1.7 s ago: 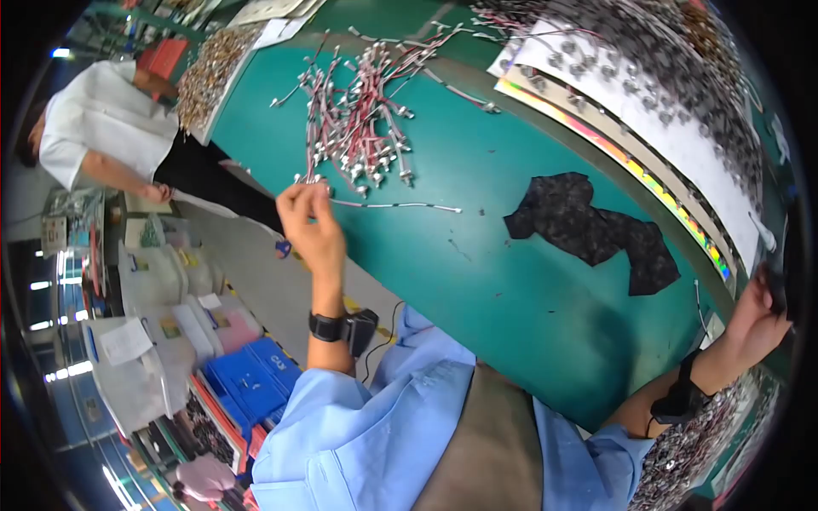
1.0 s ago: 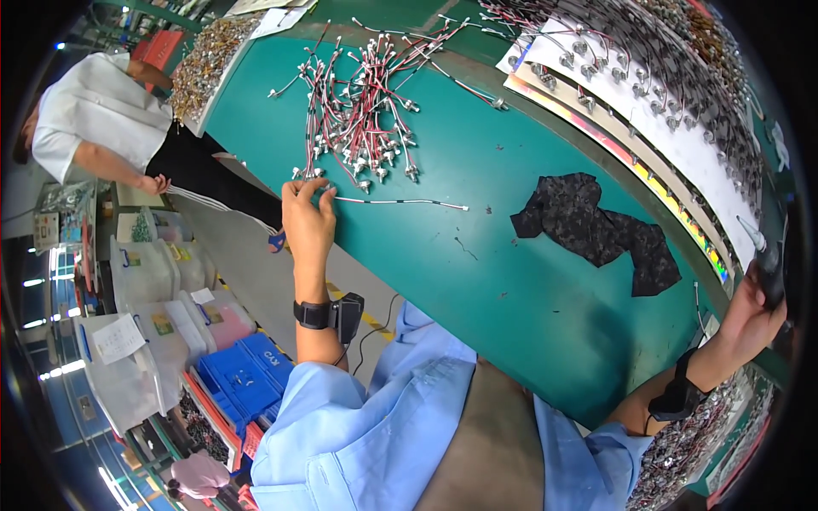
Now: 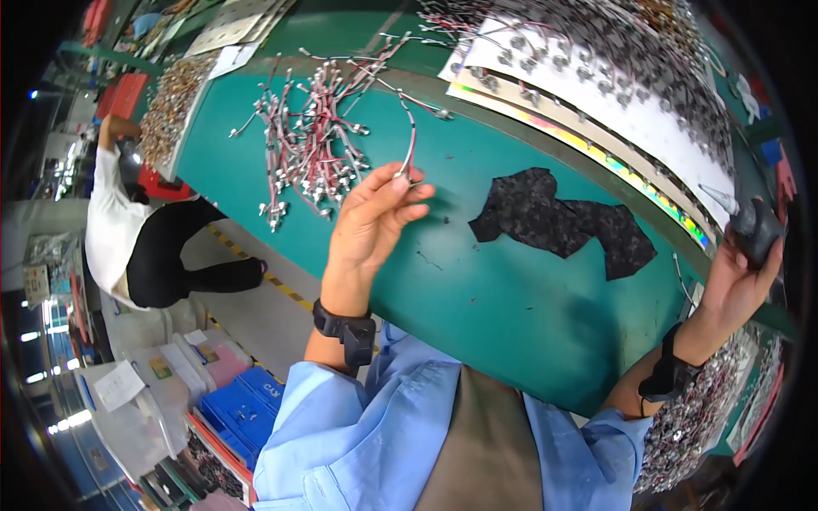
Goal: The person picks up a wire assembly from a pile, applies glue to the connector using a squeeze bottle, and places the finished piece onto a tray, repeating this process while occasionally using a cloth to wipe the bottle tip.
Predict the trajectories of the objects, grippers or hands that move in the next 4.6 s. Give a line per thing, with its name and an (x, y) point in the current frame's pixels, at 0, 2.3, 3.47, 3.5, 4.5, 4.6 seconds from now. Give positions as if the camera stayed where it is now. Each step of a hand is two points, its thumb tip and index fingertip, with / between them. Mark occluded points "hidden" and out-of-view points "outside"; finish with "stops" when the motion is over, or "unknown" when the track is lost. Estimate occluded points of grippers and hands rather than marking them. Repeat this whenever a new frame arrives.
black squeeze glue bottle: (754, 227) hidden (645, 224) (645, 218) (651, 233) (650, 233)
red and white wire assembly with metal connector: (413, 132) (505, 131) (510, 131) (510, 131) (496, 128) (495, 128)
left hand: (394, 175)/(406, 164) (515, 210)/(521, 188) stops

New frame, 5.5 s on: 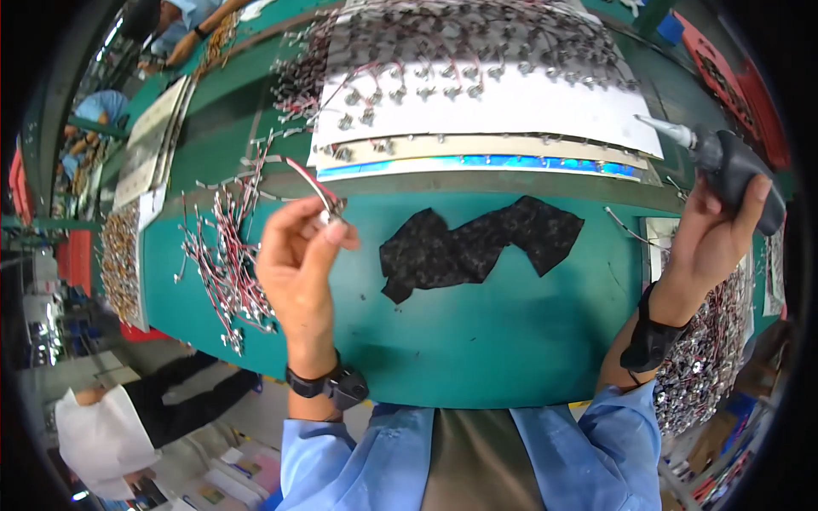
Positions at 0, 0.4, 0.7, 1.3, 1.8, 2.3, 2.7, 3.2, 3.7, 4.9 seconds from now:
black squeeze glue bottle: (731, 172) (758, 192) (759, 187) (560, 161) (496, 185) (525, 179) (672, 142) (665, 144) (570, 234) (515, 257)
black cloth: (479, 243) (479, 243) (479, 243) (468, 245) (465, 259) (477, 254) stops
red and white wire assembly with metal connector: (297, 166) (523, 45) (537, 64) (515, 66) hidden hidden hidden hidden hidden hidden
red and white wire assembly with metal connector: (262, 280) (262, 280) (262, 280) (262, 280) (262, 280) (262, 280) (262, 280) (252, 276) (322, 205) (327, 221)
left hand: (336, 227)/(323, 202) (502, 76)/(492, 65) (496, 95)/(485, 76) (395, 243)/(388, 247) (407, 247)/(411, 240) (435, 261)/(431, 246) (340, 291)/(332, 282) (290, 294)/(277, 293) (381, 251)/(377, 230) (398, 268)/(393, 253)
right hand: (760, 199)/(746, 161) (785, 220)/(776, 191) (783, 210)/(775, 191) (551, 157)/(542, 141) (478, 191)/(486, 167) (513, 179)/(522, 154) (695, 140)/(672, 106) (697, 148)/(668, 112) (591, 267)/(590, 153) (502, 319)/(543, 185)

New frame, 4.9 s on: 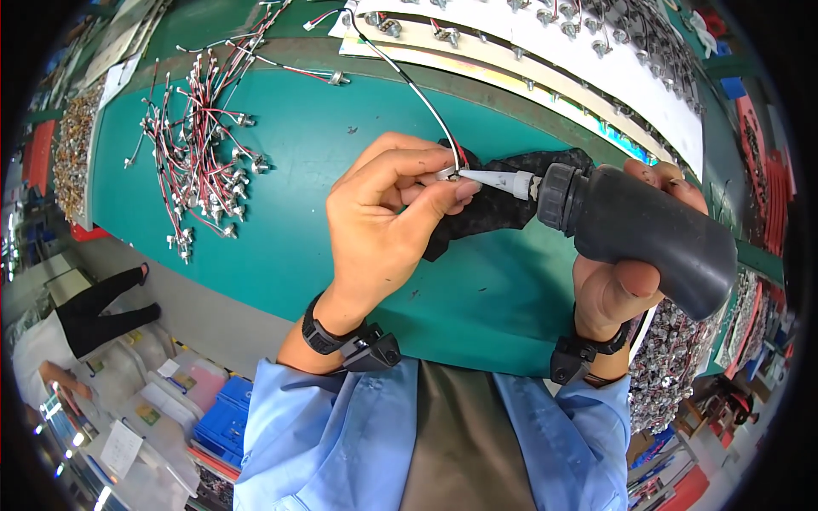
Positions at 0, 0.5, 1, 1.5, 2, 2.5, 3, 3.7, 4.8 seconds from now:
black squeeze glue bottle: (639, 227) (640, 225) (644, 224) (644, 221) (705, 164) (783, 273) (782, 273) (719, 164) (671, 214)
red and white wire assembly with metal connector: (406, 79) (409, 81) (409, 79) (409, 78) (402, 66) (634, 4) (638, 46) hidden hidden
red and white wire assembly with metal connector: (284, 68) (284, 68) (284, 68) (284, 68) (284, 68) (284, 68) (284, 68) (284, 68) (413, 54)
right hand: (620, 299)/(674, 165) (623, 292)/(677, 163) (631, 287)/(678, 162) (636, 287)/(676, 162) (732, 177)/(714, 142) unknown

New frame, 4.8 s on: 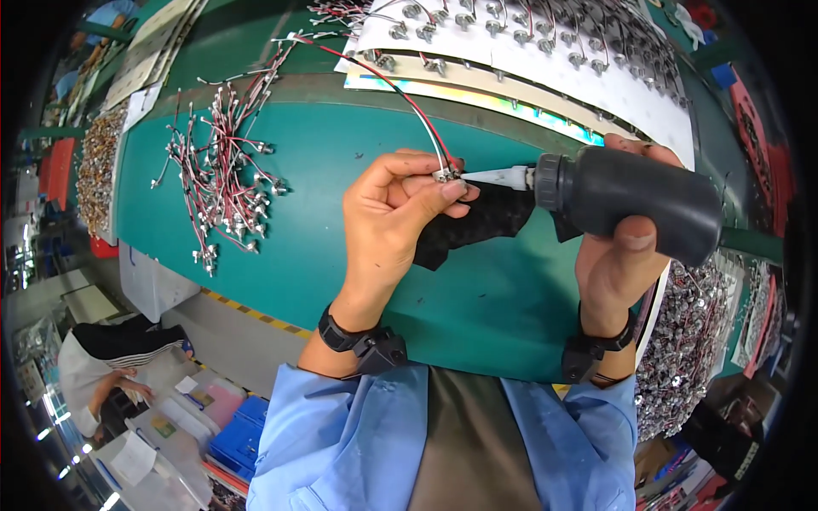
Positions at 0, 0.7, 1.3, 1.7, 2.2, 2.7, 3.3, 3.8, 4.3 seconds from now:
black squeeze glue bottle: (631, 199) (614, 210) (618, 209) (621, 209) (622, 204) (618, 190) (781, 259) (775, 253) (749, 195)
red and white wire assembly with metal connector: (399, 91) (412, 90) (411, 92) (413, 94) (410, 93) (401, 89) (601, 16) hidden hidden
left hand: (448, 185)/(441, 164) (451, 188)/(449, 172) (451, 188)/(449, 171) (453, 190)/(448, 172) (450, 190)/(445, 172) (444, 189)/(439, 172) (588, 77)/(570, 61) (627, 103)/(617, 73) (272, 81)/(264, 77)
right hand: (648, 237)/(653, 134) (612, 262)/(643, 148) (615, 258)/(646, 147) (617, 257)/(650, 147) (619, 248)/(647, 143) (623, 226)/(643, 135) unknown

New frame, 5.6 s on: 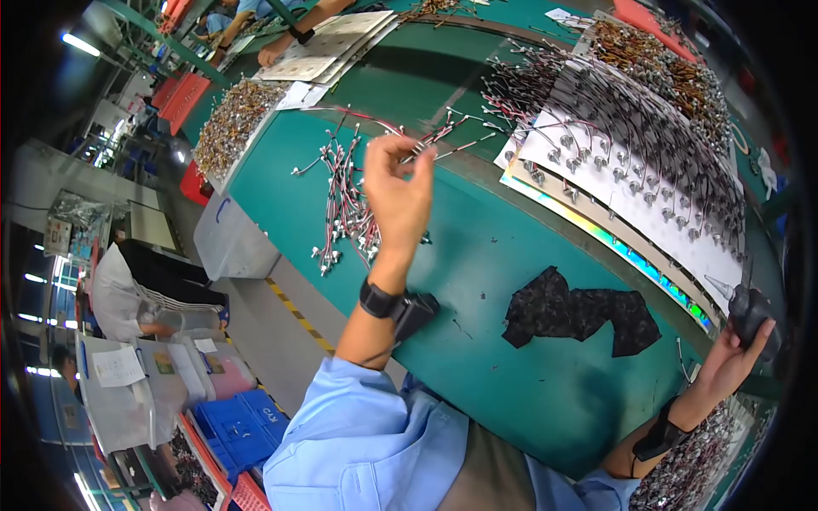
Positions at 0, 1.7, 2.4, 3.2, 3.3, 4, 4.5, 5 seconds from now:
black squeeze glue bottle: (750, 316) (666, 328) (667, 325) (670, 316) (671, 312) hidden hidden (759, 322)
red and white wire assembly with metal connector: (373, 120) hidden (570, 215) (567, 209) (567, 210) (716, 212) hidden hidden
right hand: (766, 328)/(762, 301) (654, 352)/(692, 292) (657, 350)/(697, 291) (663, 330)/(696, 285) (664, 320)/(695, 283) unknown

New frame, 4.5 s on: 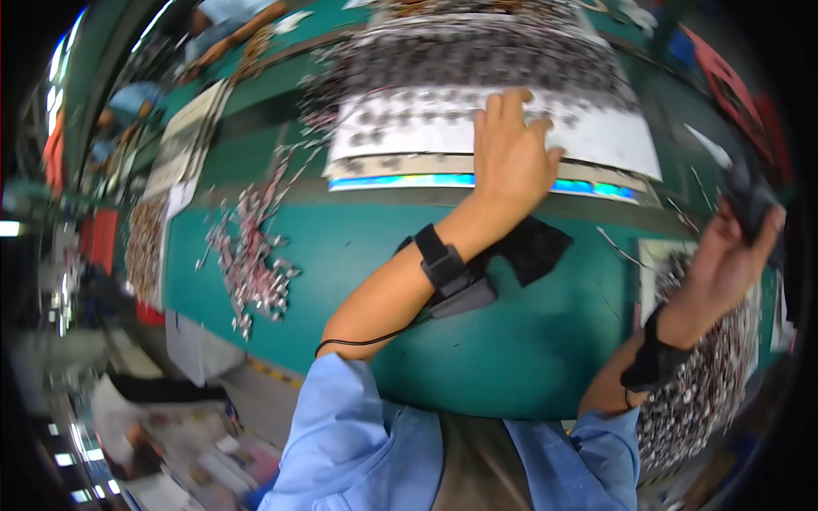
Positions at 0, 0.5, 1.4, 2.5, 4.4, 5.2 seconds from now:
black squeeze glue bottle: (751, 198) (684, 154) (637, 157) (499, 253) (499, 247) (567, 180)
red and white wire assembly with metal connector: hidden (266, 253) (257, 244) (378, 186) (388, 186) (369, 189)
left hand: (549, 151)/(542, 130) (247, 254)/(246, 252) (289, 270)/(283, 270) (391, 260)/(384, 248) (393, 263)/(388, 249) (384, 260)/(378, 247)
right hand: (772, 215)/(762, 194) (715, 160)/(694, 137) (663, 149)/(644, 127) (482, 293)/(531, 184) (478, 287)/(529, 181) (565, 181)/(591, 140)

